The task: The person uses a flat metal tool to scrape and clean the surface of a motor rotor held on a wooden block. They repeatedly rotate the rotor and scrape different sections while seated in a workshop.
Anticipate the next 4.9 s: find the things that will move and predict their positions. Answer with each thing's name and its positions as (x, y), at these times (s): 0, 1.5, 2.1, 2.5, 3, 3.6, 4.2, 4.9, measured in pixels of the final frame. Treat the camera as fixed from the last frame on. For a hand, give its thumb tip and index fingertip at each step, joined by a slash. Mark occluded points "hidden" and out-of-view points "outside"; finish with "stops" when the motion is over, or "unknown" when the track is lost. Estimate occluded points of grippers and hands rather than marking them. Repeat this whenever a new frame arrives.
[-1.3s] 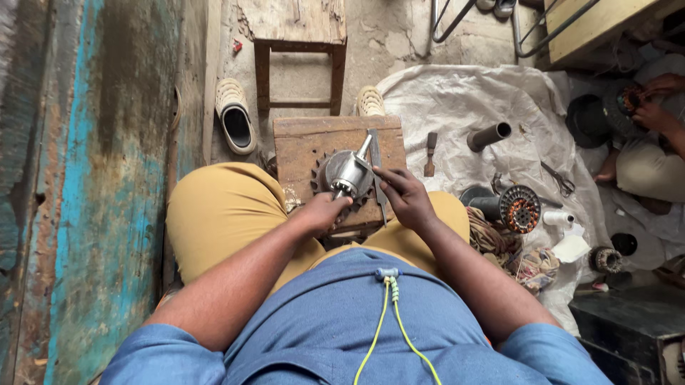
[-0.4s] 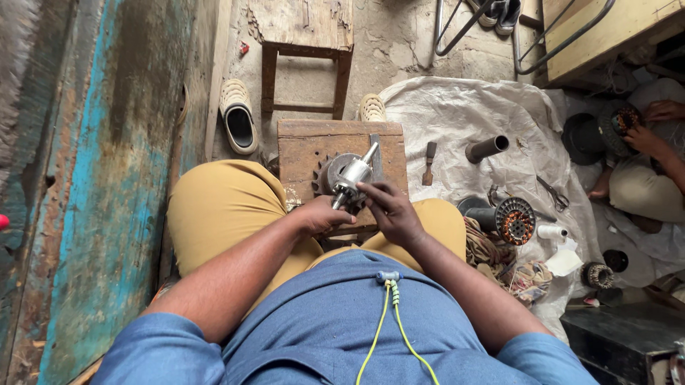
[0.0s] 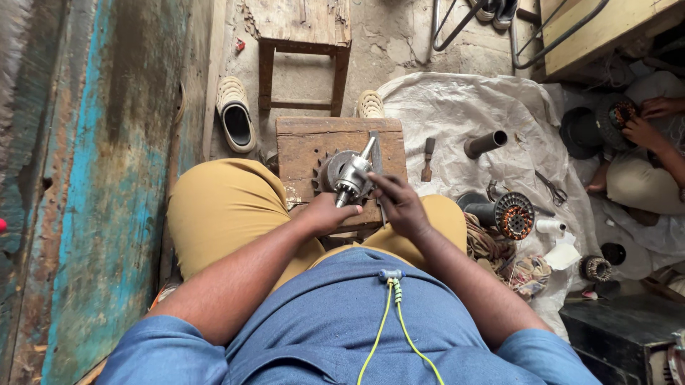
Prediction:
left hand: (359, 211)/(346, 217) (356, 200)/(344, 210) (353, 198)/(350, 216) (356, 203)/(352, 223) (356, 199)/(353, 217) stops

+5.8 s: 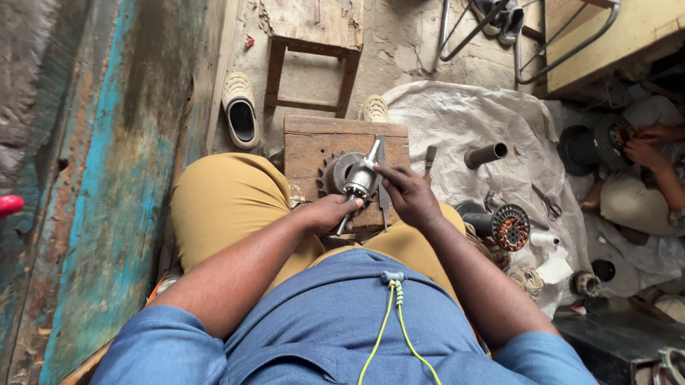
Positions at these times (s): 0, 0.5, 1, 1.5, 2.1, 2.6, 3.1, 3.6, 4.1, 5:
flat metal scraper blade with orange and black handle: (377, 168) (370, 165) (371, 169) (366, 160) (367, 175) (364, 176) (373, 174) (372, 181) (380, 177) (369, 168)

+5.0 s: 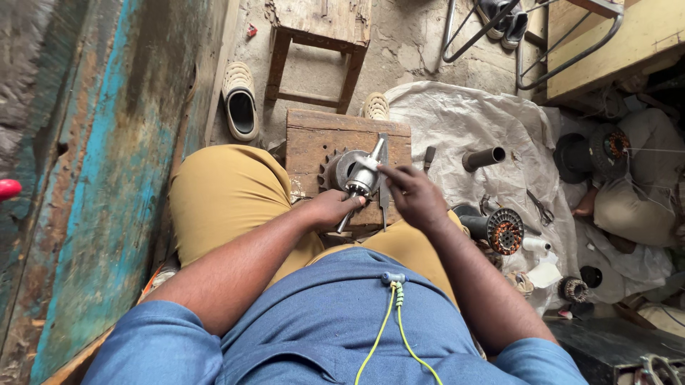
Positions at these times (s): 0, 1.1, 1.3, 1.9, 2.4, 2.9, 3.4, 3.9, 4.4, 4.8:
flat metal scraper blade with orange and black handle: (378, 167) (381, 168) (380, 166) (381, 165) (380, 172) (381, 183) (369, 188) (368, 190) (371, 192) (377, 195)
left hand: (364, 200)/(351, 214) (363, 196)/(354, 216) (363, 196)/(354, 216) (364, 198)/(354, 217) (365, 197)/(347, 212) (362, 180)/(341, 184) (361, 180)/(360, 172) (361, 182)/(355, 178) (360, 179)/(357, 180) (354, 172)/(351, 174)
right hand: (386, 184)/(379, 171) (388, 182)/(380, 167) (388, 184)/(380, 168) (389, 181)/(383, 167) (387, 186)/(381, 169) (377, 196)/(383, 164) (366, 204)/(370, 170) (364, 205)/(369, 174) (368, 206)/(371, 174) (373, 208)/(378, 175)

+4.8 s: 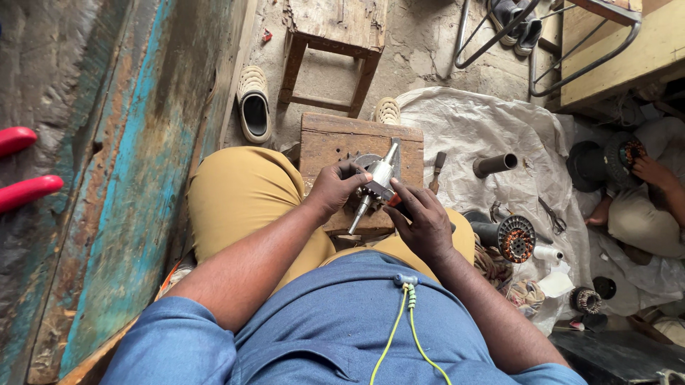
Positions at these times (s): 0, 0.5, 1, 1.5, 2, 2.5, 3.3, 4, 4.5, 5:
flat metal scraper blade with orange and black handle: (392, 199) (429, 211) (443, 224) (468, 242) (488, 244) (451, 211) (451, 218) (446, 214) (451, 226) (451, 212)
left hand: (369, 176)/(365, 178) (362, 169)/(359, 174) (364, 180)/(361, 186) (361, 186)/(357, 194) (371, 195)/(361, 210) (376, 203)/(358, 217) (376, 218)/(359, 214) (379, 220)/(359, 218) stops
right hand: (386, 211)/(393, 179) (422, 223)/(437, 192) (433, 235)/(449, 207) (458, 252)/(477, 228) (488, 241)/(496, 221) (447, 214)/(455, 191) (452, 220)/(459, 197) (453, 214)/(448, 193) (451, 217)/(447, 198) (446, 220)/(445, 198)

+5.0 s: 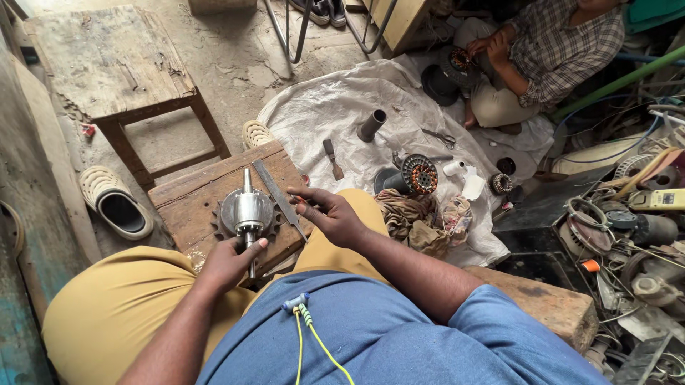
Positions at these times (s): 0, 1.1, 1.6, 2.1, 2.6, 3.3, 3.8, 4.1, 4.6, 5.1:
flat metal scraper blade with orange and black handle: (300, 200) (293, 205) (284, 214) (291, 213) (191, 343) (317, 214) (275, 230) (286, 199) (265, 211) (263, 206)
right hand: (298, 209)/(289, 192) (295, 203)/(282, 186) (282, 216)/(272, 197) (290, 216)/(280, 199) (233, 325)/(183, 348) (317, 221)/(306, 202) (265, 236)/(242, 226) (283, 201)/(271, 178) (272, 219)/(258, 203) (260, 211)/(253, 200)

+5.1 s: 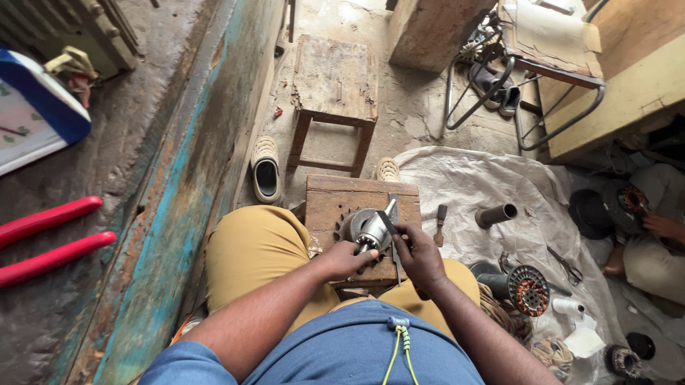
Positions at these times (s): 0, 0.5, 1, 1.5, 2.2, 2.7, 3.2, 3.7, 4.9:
flat metal scraper blade with orange and black handle: (397, 235) (386, 239) (396, 224) (394, 229) (382, 230) (394, 223) (387, 224) (386, 228) (397, 222)

